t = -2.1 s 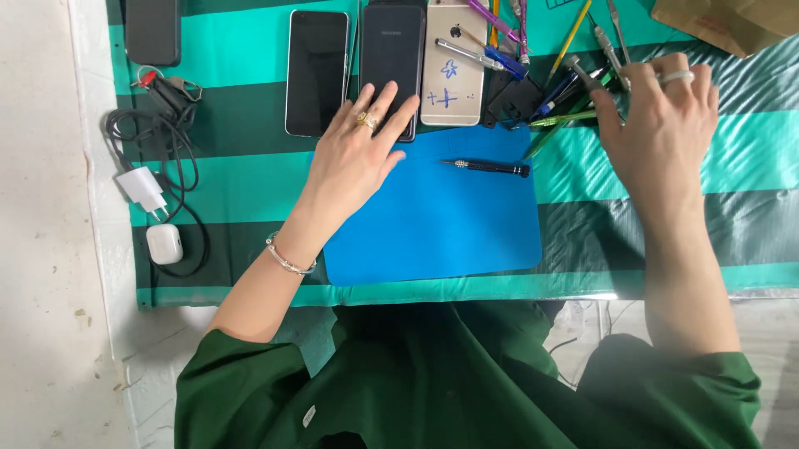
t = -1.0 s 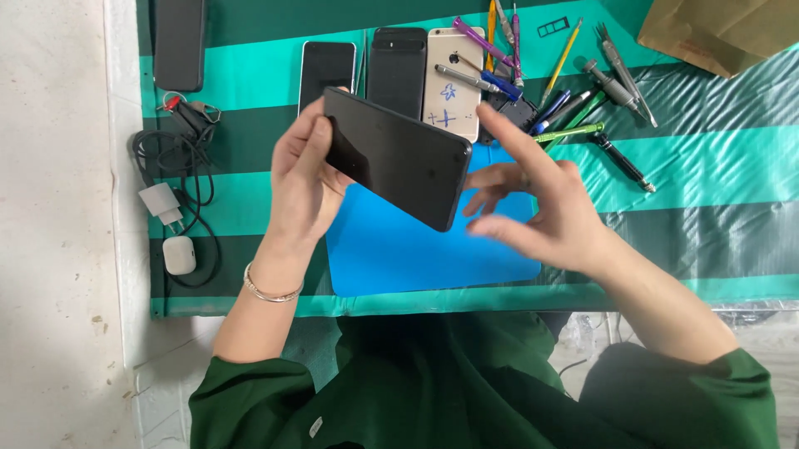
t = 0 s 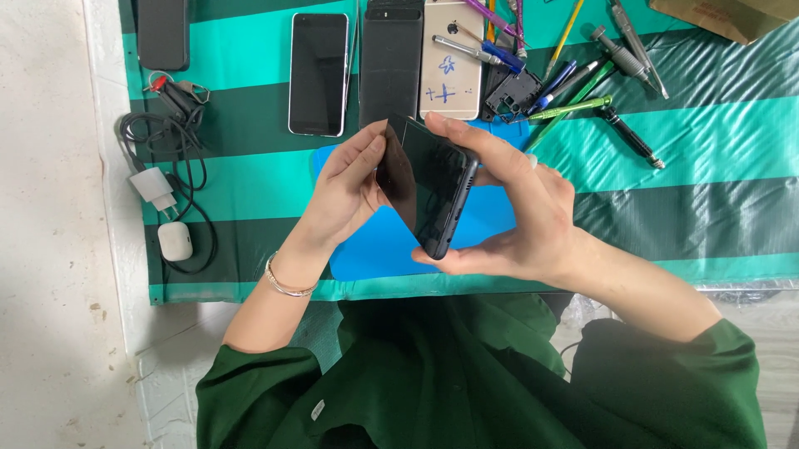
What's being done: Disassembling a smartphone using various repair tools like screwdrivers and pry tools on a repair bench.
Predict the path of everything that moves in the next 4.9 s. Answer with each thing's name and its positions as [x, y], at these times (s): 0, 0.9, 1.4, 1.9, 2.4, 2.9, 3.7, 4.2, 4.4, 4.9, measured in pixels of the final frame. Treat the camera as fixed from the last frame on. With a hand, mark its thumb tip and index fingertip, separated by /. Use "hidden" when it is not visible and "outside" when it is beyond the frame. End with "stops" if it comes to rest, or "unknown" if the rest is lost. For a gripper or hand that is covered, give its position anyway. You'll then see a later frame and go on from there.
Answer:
dark Samsung smartphone: [427, 185] [423, 184] [419, 154] [406, 178] [409, 182] [435, 187] [415, 202] [412, 201] [412, 197] [415, 185]
left hand: [378, 143]/[400, 128] [327, 160]/[339, 99] [352, 192]/[343, 139] [423, 205]/[378, 129] [419, 189]/[390, 112] [454, 228]/[426, 150] [432, 238]/[403, 170] [423, 241]/[393, 175] [423, 238]/[392, 170] [423, 234]/[399, 147]
right hand: [410, 255]/[451, 133] [458, 262]/[495, 126] [505, 191]/[478, 129] [434, 270]/[422, 179] [435, 257]/[421, 188] [454, 217]/[437, 154] [430, 245]/[415, 167] [435, 238]/[421, 160] [437, 235]/[422, 156] [425, 229]/[410, 141]

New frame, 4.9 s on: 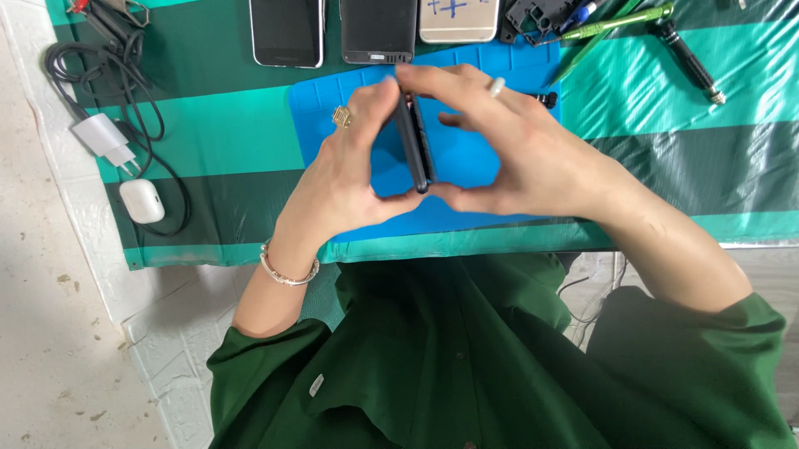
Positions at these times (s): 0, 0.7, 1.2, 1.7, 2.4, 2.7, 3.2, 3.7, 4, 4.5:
dark Samsung smartphone: [416, 137] [389, 129] [393, 141] [384, 133] [402, 138] [402, 130] [400, 136] [409, 120] [434, 150] [435, 183]
left hand: [426, 193]/[394, 85] [405, 166]/[383, 56] [399, 171]/[393, 79] [354, 139]/[390, 66] [388, 120]/[390, 48] [391, 98]/[397, 50] [399, 119]/[394, 51] [462, 160]/outside [483, 224]/[385, 35] [477, 262]/[410, 95]
right hand: [429, 196]/[408, 78] [408, 125]/[401, 66] [390, 124]/[415, 93] [414, 205]/[378, 60] [450, 250]/[370, 114] [447, 235]/[370, 104] [455, 236]/[381, 117] [458, 190]/[453, 65] [476, 214]/[452, 100] [466, 254]/[442, 140]

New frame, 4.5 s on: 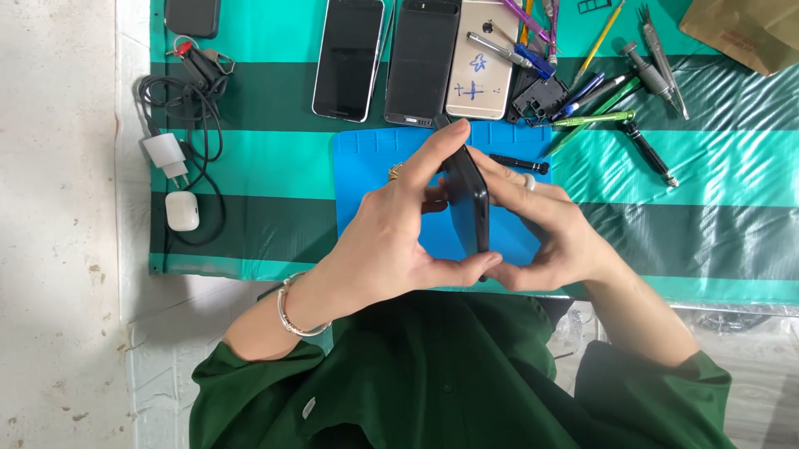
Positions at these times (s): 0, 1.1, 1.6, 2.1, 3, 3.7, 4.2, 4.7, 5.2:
dark Samsung smartphone: [467, 200] [459, 202] [475, 242] [484, 255] [514, 270] [460, 170] [473, 158] [480, 160] [566, 284]
left hand: [493, 263]/[462, 133] [475, 275]/[459, 146] [469, 273]/[485, 178] [466, 279]/[485, 197] [476, 278]/[493, 219] [477, 229]/[446, 109] [489, 209]/[464, 94] [501, 243]/[464, 96] [519, 302]/[535, 220]
right hand: [481, 263]/[474, 171] [479, 270]/[484, 179] [478, 293]/[504, 178] [493, 303]/[520, 209] [508, 316]/[552, 224] [487, 220]/[498, 97] [486, 256]/[497, 143] [492, 244]/[496, 156] [522, 287]/[532, 176]

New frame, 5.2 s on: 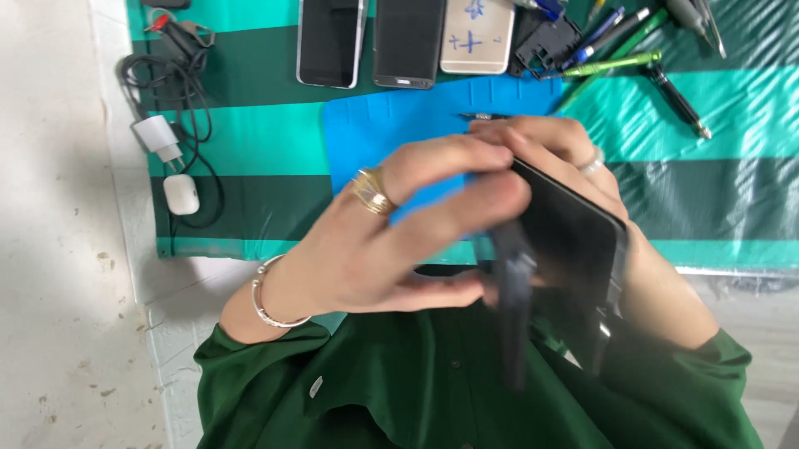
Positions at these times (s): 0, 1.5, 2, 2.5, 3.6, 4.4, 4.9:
dark Samsung smartphone: [549, 262] [553, 304] [543, 295] [539, 294] [509, 271] [452, 161] [449, 190]
left hand: [499, 282]/[509, 190] [533, 311]/[530, 254] [531, 322]/[526, 235] [527, 332]/[520, 240] [512, 287]/[522, 337] [454, 224]/[444, 106] [455, 235]/[458, 140]
right hand: [504, 265]/[511, 136] [532, 188]/[523, 167] [513, 227]/[514, 188] [493, 263]/[512, 197] [505, 252]/[519, 194] [451, 229]/[472, 123] [447, 223]/[470, 140]

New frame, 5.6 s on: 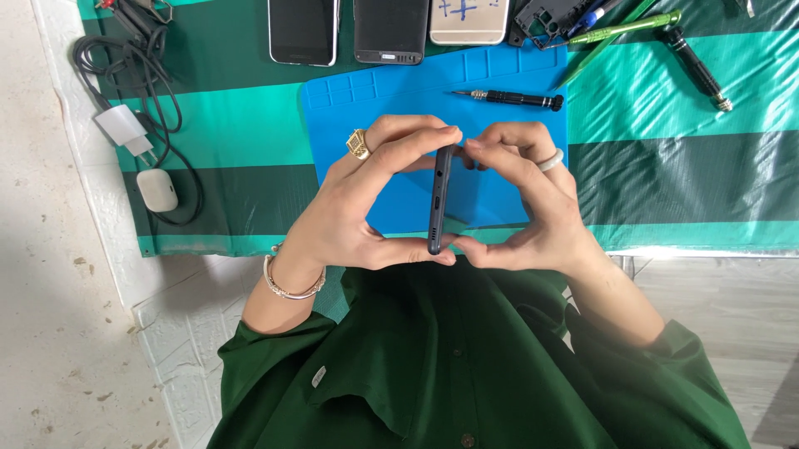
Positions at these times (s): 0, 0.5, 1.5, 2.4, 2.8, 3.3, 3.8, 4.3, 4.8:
dark Samsung smartphone: [442, 200] [450, 205] [462, 204] [455, 171] [435, 171] [416, 169] [409, 157] [413, 157] [399, 161]
left hand: [454, 264]/[451, 138] [461, 273]/[459, 142] [494, 226]/[460, 113] [482, 214]/[450, 109] [463, 214]/[431, 115] [454, 204]/[414, 108] [438, 203]/[401, 100] [441, 205]/[409, 101] [418, 214]/[404, 102]
right hand: [449, 239]/[470, 148] [456, 249]/[475, 153] [485, 244]/[476, 171] outside outside [477, 384]/[484, 402] [502, 54]/[554, 2] [534, 14]/[576, 6] [599, 34]/outside

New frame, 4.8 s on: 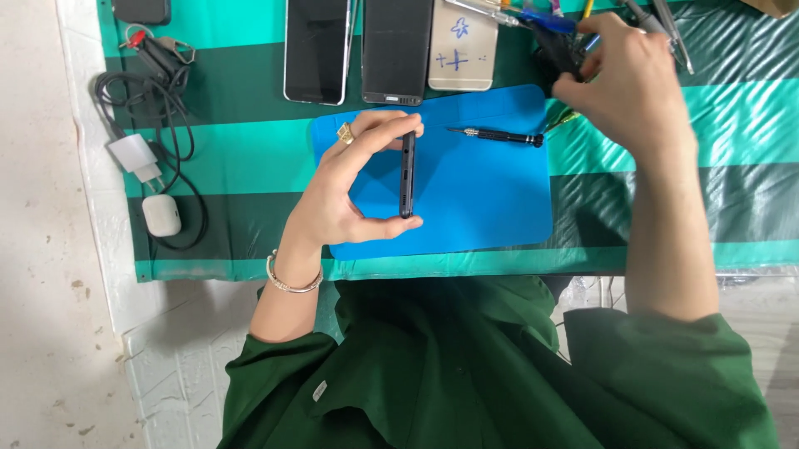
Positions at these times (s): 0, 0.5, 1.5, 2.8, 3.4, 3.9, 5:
dark Samsung smartphone: [408, 175] [392, 172] [405, 186] [422, 204] [418, 198] [405, 181] [411, 189]
black-handled pry blade: [556, 52] [574, 70] [499, 102] [500, 137] [510, 133] [508, 168] [520, 189]
left hand: [424, 223]/[415, 124] [400, 219]/[412, 127] [394, 234]/[429, 143] [413, 254]/[445, 171] [411, 250]/[438, 162] [404, 235]/[424, 138] [414, 243]/[432, 148]
right hand: [568, 79]/[581, 27] [609, 74]/[592, 67] [526, 106]/[505, 83] [516, 132]/[493, 122] [535, 115]/[514, 109] [552, 182]/[531, 144] [535, 219]/[520, 187]

